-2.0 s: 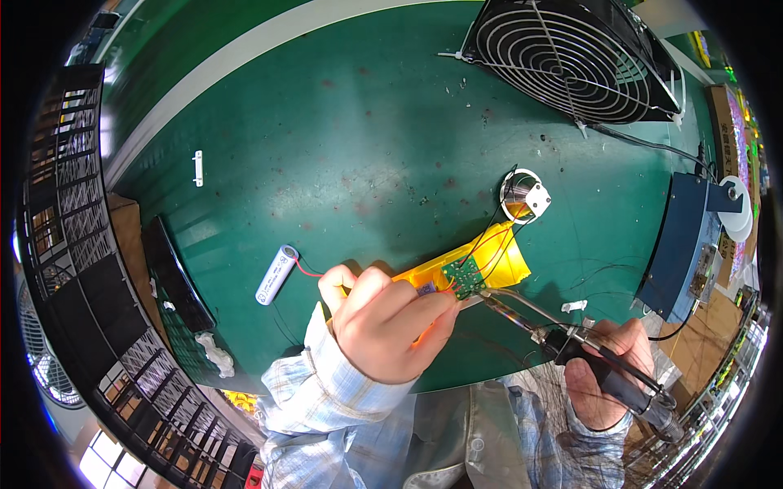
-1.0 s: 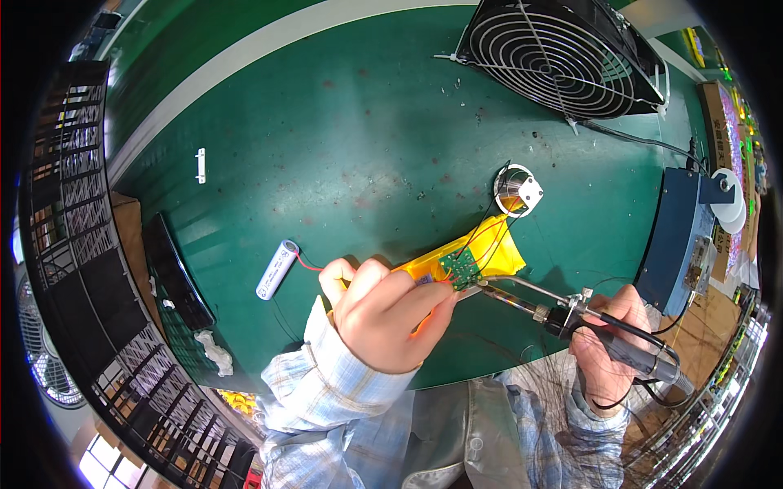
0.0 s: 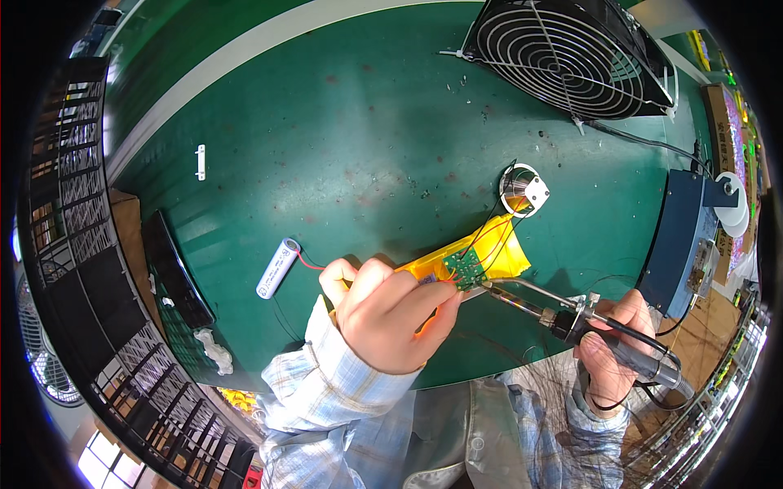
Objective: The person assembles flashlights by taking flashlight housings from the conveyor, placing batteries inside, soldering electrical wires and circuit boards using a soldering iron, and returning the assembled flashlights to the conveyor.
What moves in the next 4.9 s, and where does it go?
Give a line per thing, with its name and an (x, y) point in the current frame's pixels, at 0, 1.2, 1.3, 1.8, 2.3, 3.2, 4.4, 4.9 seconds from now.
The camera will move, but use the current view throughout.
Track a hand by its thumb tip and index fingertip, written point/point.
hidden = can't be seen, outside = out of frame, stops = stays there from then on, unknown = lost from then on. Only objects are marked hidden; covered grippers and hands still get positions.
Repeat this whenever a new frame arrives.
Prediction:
soldering iron with solder feed tube: (596, 337) (591, 349) (600, 349) (595, 347) (589, 347) (584, 358) (586, 371) (618, 382)
left hand: (440, 303)/(443, 294) (441, 300)/(444, 298) (442, 298)/(445, 296) (443, 299)/(443, 297) (442, 300)/(443, 298) (445, 299)/(443, 297) (444, 295)/(445, 295) (441, 309)/(425, 275)
right hand: (578, 338)/(601, 330) (571, 348)/(600, 343) (582, 350)/(608, 343) (577, 348)/(600, 340) (571, 347)/(597, 341) (558, 341)/(592, 355) (558, 364)/(591, 367) (597, 376)/(628, 380)

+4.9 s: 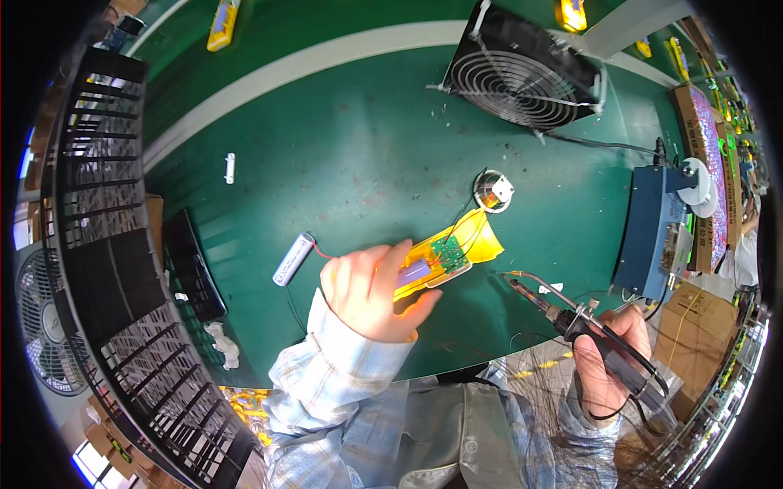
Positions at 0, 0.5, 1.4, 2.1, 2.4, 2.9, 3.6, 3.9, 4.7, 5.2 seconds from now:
soldering iron with solder feed tube: (592, 339) (651, 356) (622, 331) (581, 472) (580, 486) (650, 384) (631, 400) (608, 402) (576, 336) (566, 343)
yellow flashlight housing with reflector: (433, 262) (394, 61) outside outside outside outside outside outside outside hidden
yellow flashlight housing with reflector: hidden outside outside (262, 44) (343, 298) (381, 235) (380, 296) (399, 229) (451, 292) (451, 291)
left hand: (427, 293)/(412, 258) (434, 132)/(369, 56) outside (285, 81)/(274, 87) (346, 348)/(311, 317) (380, 290)/(351, 266) (298, 282)/(315, 275) (392, 255)/(369, 216) (436, 314)/(445, 306) (441, 312)/(436, 313)
right hand: (570, 333)/(604, 339) (648, 348)/(652, 356) (602, 310)/(616, 310) (584, 475)/(600, 473) outside (631, 390)/(698, 334) (616, 400)/(637, 394) (598, 399)/(618, 396) (569, 343)/(585, 333) (551, 357)/(579, 337)

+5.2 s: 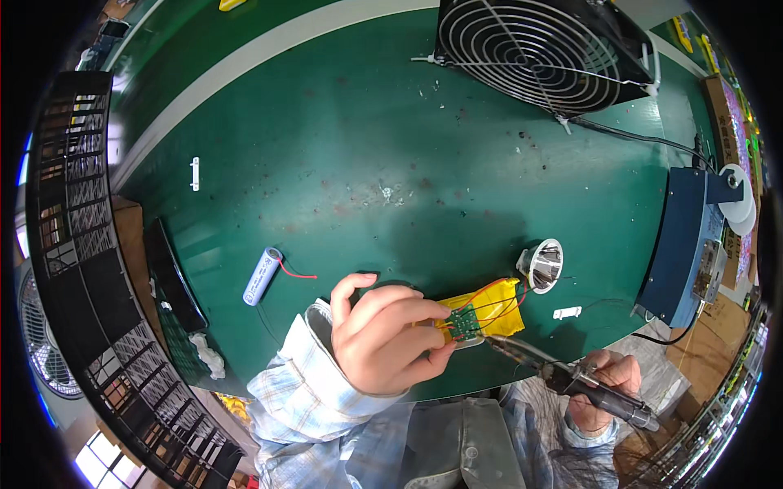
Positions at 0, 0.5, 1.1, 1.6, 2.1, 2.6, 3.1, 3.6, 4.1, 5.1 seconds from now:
soldering iron with solder feed tube: (580, 384) (574, 381) (570, 381) (571, 393) (594, 397) (600, 408) (594, 406) (591, 393) (575, 384) (577, 380)
yellow flashlight housing with reflector: (450, 319) (450, 318) (449, 318) (446, 317) (444, 320) (427, 339) (432, 339) (447, 323) (440, 320) (439, 319)
left hand: (438, 342)/(430, 345) (437, 338)/(431, 345) (438, 341)/(436, 341) (437, 341)/(436, 339) (435, 338)/(433, 339) (308, 414)/(301, 407) (391, 390)/(380, 377) (433, 361)/(441, 349) (410, 358)/(438, 334) (411, 364)/(436, 338)
right hand: (561, 399)/(595, 378) (557, 393)/(587, 373) (581, 371)/(583, 383) (552, 402)/(588, 384) (588, 403)/(613, 393) (597, 416)/(616, 402) (593, 413)/(614, 400) (584, 399)/(611, 384) (565, 391)/(599, 372) (572, 380)/(599, 372)

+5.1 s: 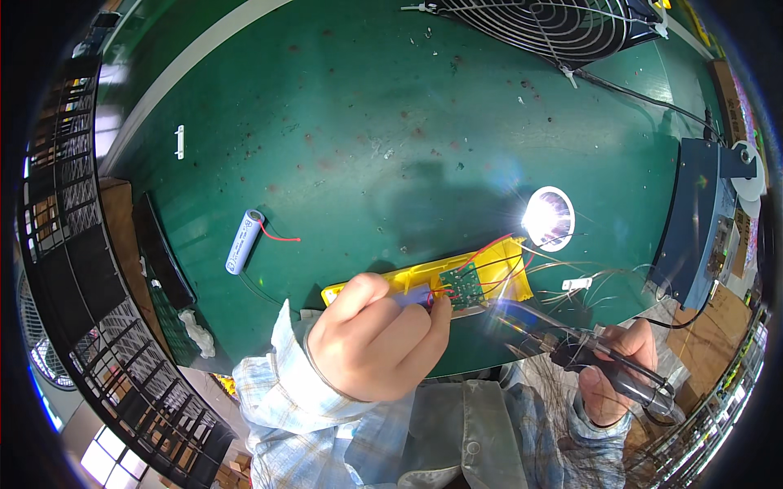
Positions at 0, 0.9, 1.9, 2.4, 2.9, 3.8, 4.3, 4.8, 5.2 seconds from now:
soldering iron with solder feed tube: (590, 362) (588, 364) (590, 369) (591, 378) (601, 375) (668, 384) (658, 354) (657, 358) (646, 382)
yellow flashlight housing with reflector: (436, 285) (436, 285) (433, 287) (434, 286) (434, 284) hidden outside outside outside
yellow flashlight housing with reflector: hidden hidden hidden hidden hidden outside outside outside (321, 283)
left hand: (405, 339)/(432, 309) (405, 326)/(434, 307) (410, 325)/(435, 307) (420, 319)/(441, 307) (419, 319)/(436, 305) outside outside outside (314, 365)/(259, 308)
right hand: (585, 362)/(613, 353) (576, 367)/(613, 333) (579, 377)/(621, 317) (582, 386)/(619, 337) (599, 384)/(628, 364) (674, 375)/(671, 377) (663, 348)/(663, 350) (654, 351)/(655, 352) (642, 387)/(648, 373)

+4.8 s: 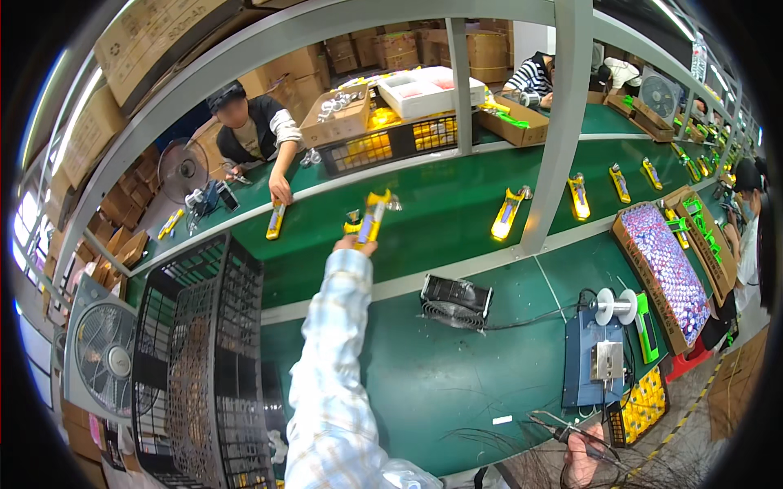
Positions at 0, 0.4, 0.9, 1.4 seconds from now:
soldering iron with solder feed tube: (580, 439) (562, 447) (530, 460) (517, 450)
yellow flashlight housing with reflector: (372, 220) (392, 391) (422, 435) (431, 432)
left hand: (367, 245)/(355, 242) (376, 433)/(364, 405) (402, 453)/(402, 427) (429, 446)/(427, 440)
right hand: (570, 434)/(580, 438) (555, 448)/(565, 445) (523, 459)/(533, 455) (510, 454)/(525, 448)

